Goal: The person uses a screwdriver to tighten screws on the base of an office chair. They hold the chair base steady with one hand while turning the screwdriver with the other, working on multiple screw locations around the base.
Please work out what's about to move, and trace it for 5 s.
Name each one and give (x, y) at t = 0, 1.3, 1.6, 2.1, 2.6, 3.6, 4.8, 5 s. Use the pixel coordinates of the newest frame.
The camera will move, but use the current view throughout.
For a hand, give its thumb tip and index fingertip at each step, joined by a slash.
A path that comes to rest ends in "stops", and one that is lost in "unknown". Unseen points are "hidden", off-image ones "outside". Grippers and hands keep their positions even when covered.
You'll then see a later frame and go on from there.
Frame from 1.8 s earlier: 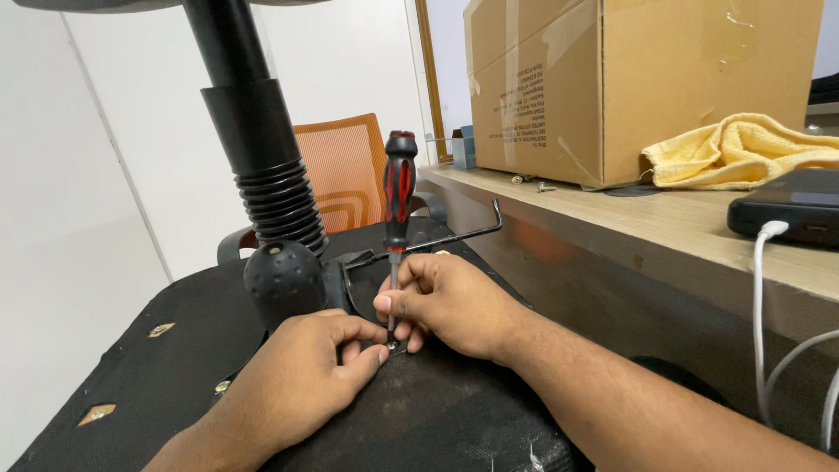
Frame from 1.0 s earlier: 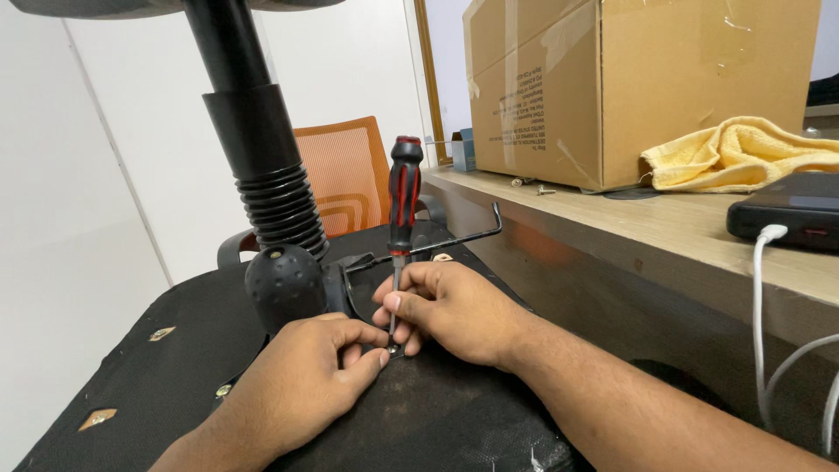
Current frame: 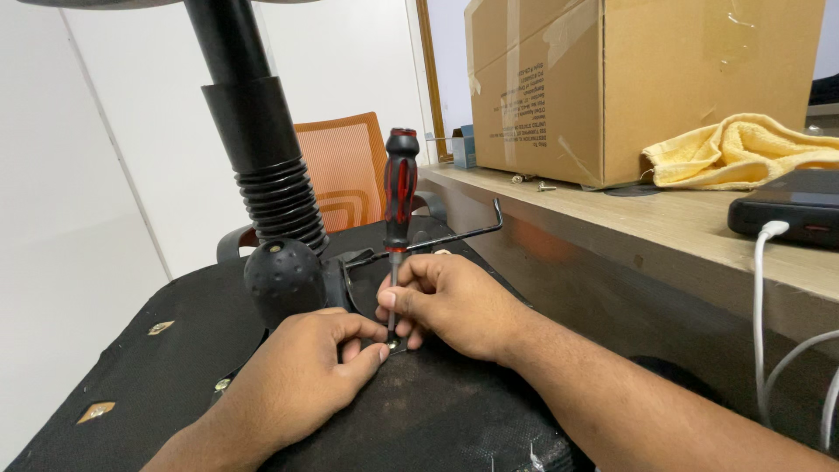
red and black screwdriver: (397, 224) (392, 223) (389, 222) (389, 219) (348, 222) (382, 217) stops
left hand: (389, 356)/(383, 345) (394, 349)/(379, 350) (402, 338)/(376, 353) (398, 338)/(379, 358) (394, 340)/(373, 354) (399, 339)/(377, 354) stops
right hand: (386, 292)/(391, 310) (372, 300)/(396, 314) (366, 302)/(395, 313) (387, 224)/(365, 211) (332, 249)/(349, 221) (377, 230)/(360, 225) (367, 246)/(363, 244) (376, 250)/(358, 251)

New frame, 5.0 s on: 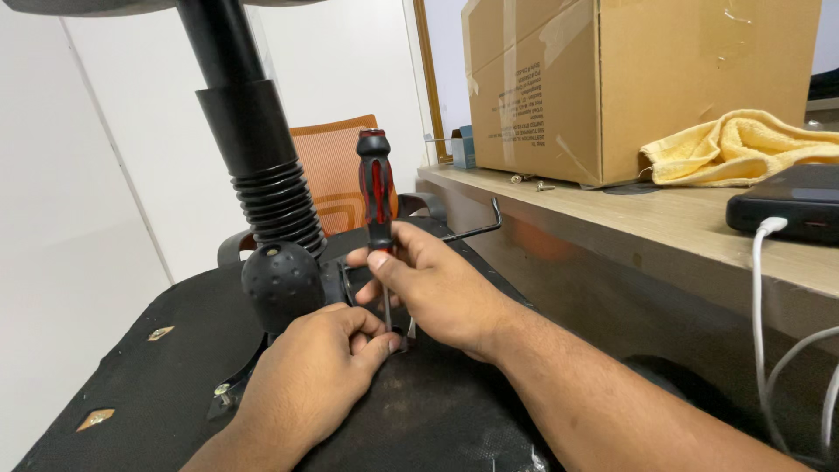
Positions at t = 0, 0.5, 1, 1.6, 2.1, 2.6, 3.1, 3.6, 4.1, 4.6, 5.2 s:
left hand: (400, 344)/(379, 362) (400, 346)/(378, 358) (397, 347)/(372, 363) (386, 344)/(364, 363) (388, 342)/(376, 347) (389, 341)/(379, 345) (386, 345)/(379, 345) (383, 356)/(379, 353) (399, 349)/(376, 358) (396, 347)/(373, 365) (393, 349)/(377, 354)
right hand: (375, 255)/(357, 257) (361, 290)/(387, 294) (383, 295)/(367, 285) (368, 302)/(396, 303) (369, 296)/(388, 300) (374, 296)/(390, 297) (371, 301)/(398, 301) (374, 289)/(389, 297) (381, 273)/(374, 294) (371, 295)/(371, 300) (375, 292)/(370, 300)

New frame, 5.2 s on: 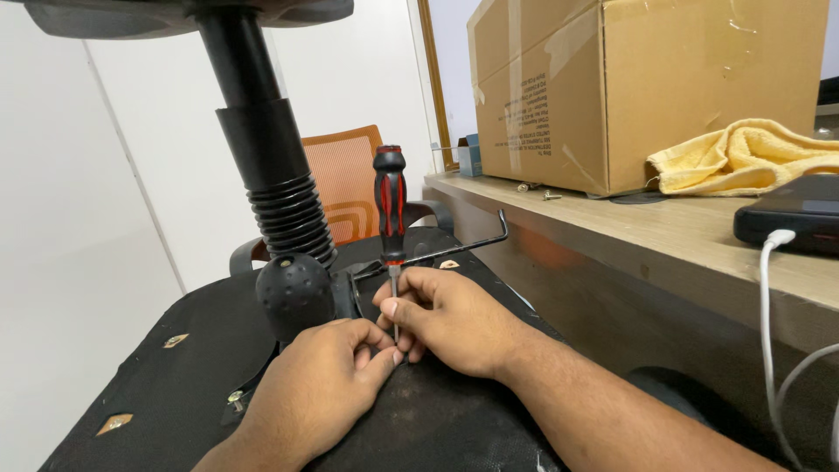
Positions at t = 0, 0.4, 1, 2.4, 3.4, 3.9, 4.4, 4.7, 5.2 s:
right hand: (383, 304)/(378, 311) (384, 310)/(398, 322) (381, 306)/(389, 325) (383, 311)/(399, 317) (377, 311)/(397, 316) (376, 308)/(399, 314) (387, 300)/(384, 315) (374, 312)/(399, 317) (383, 303)/(382, 311)

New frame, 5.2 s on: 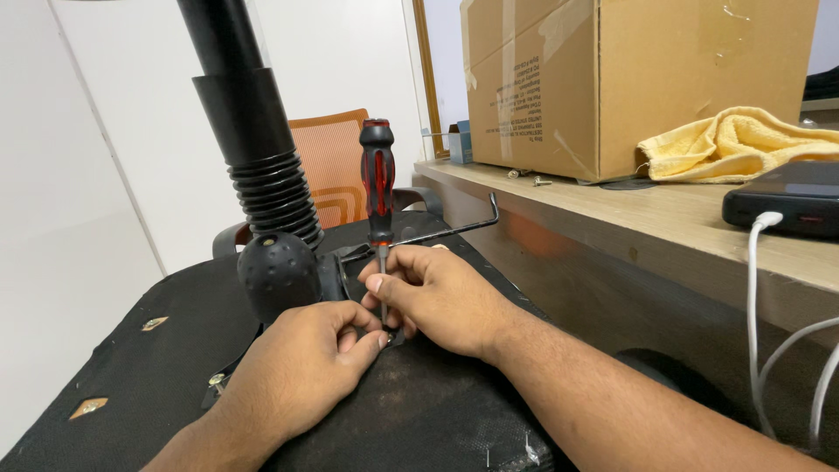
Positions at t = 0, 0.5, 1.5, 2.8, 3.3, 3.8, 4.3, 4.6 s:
right hand: (371, 281)/(370, 290) (365, 283)/(383, 295) (372, 279)/(366, 292) (372, 290)/(378, 295) (373, 285)/(372, 293) (370, 282)/(366, 284) (374, 282)/(365, 285) (371, 291)/(389, 297)

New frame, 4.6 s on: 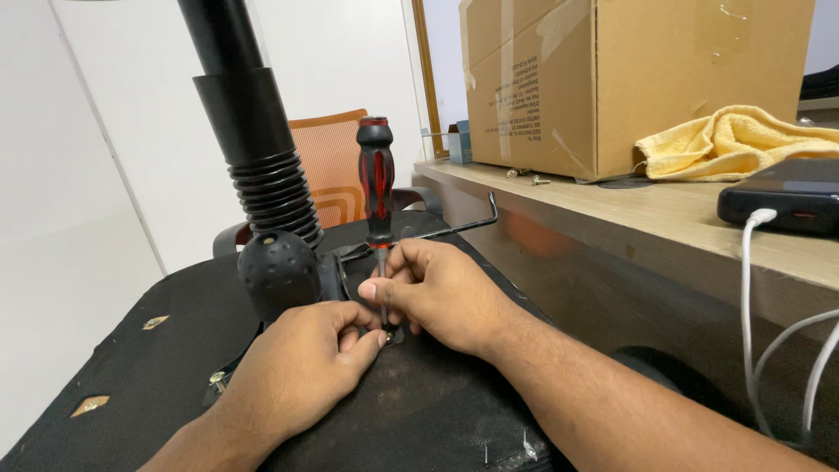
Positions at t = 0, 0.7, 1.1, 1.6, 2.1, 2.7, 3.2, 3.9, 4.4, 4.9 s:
red and black screwdriver: (379, 216) (385, 214) (382, 212) (392, 215) (396, 216) (388, 215) (386, 215) (380, 213) stops
left hand: (386, 342)/(371, 352) (389, 339)/(379, 336) (389, 337)/(380, 332) (391, 339)/(380, 333) (390, 341)/(380, 341) (388, 336)/(381, 330) (386, 337)/(377, 331) stops
right hand: (370, 288)/(388, 294) (380, 278)/(370, 280) (369, 280)/(363, 282) (383, 274)/(377, 280) (381, 275)/(377, 287) (379, 283)/(390, 292) (377, 287)/(391, 288) (374, 282)/(376, 290) (375, 283)/(370, 284) (370, 288)/(391, 292)

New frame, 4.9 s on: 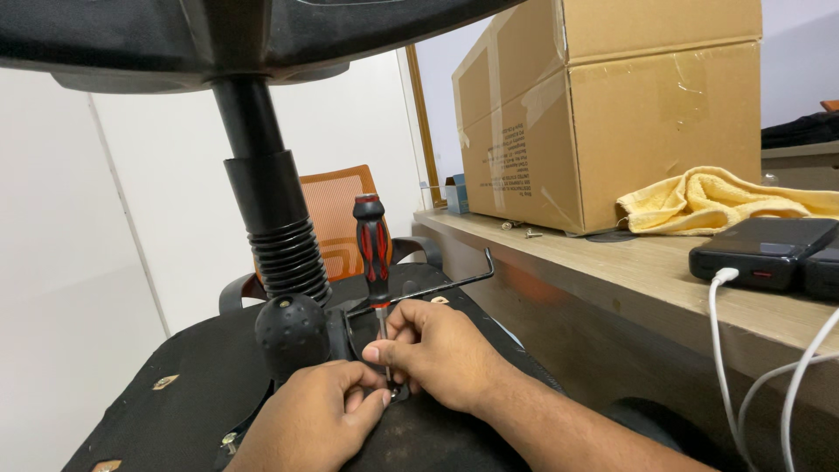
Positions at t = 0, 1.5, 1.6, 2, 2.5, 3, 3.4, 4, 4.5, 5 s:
red and black screwdriver: (378, 282) (364, 280) (359, 283) (371, 281) (362, 284) (369, 286) (403, 267) (392, 276) (400, 277) (388, 281)
left hand: (385, 395)/(378, 398) (389, 396)/(378, 404) (389, 393)/(380, 400) (390, 389)/(382, 393) (389, 393)/(378, 396) (392, 396)/(377, 399) (393, 393)/(386, 401) (393, 393)/(379, 397) (393, 392)/(380, 404) (358, 417)/(358, 408)
right hand: (370, 352)/(390, 355) (368, 296)/(356, 288) (360, 302)/(356, 289) (365, 305)/(376, 288) (367, 326)/(360, 345) (364, 340)/(383, 341) (382, 309)/(402, 318) (376, 323)/(395, 328) (381, 320)/(398, 325) (364, 327)/(381, 331)

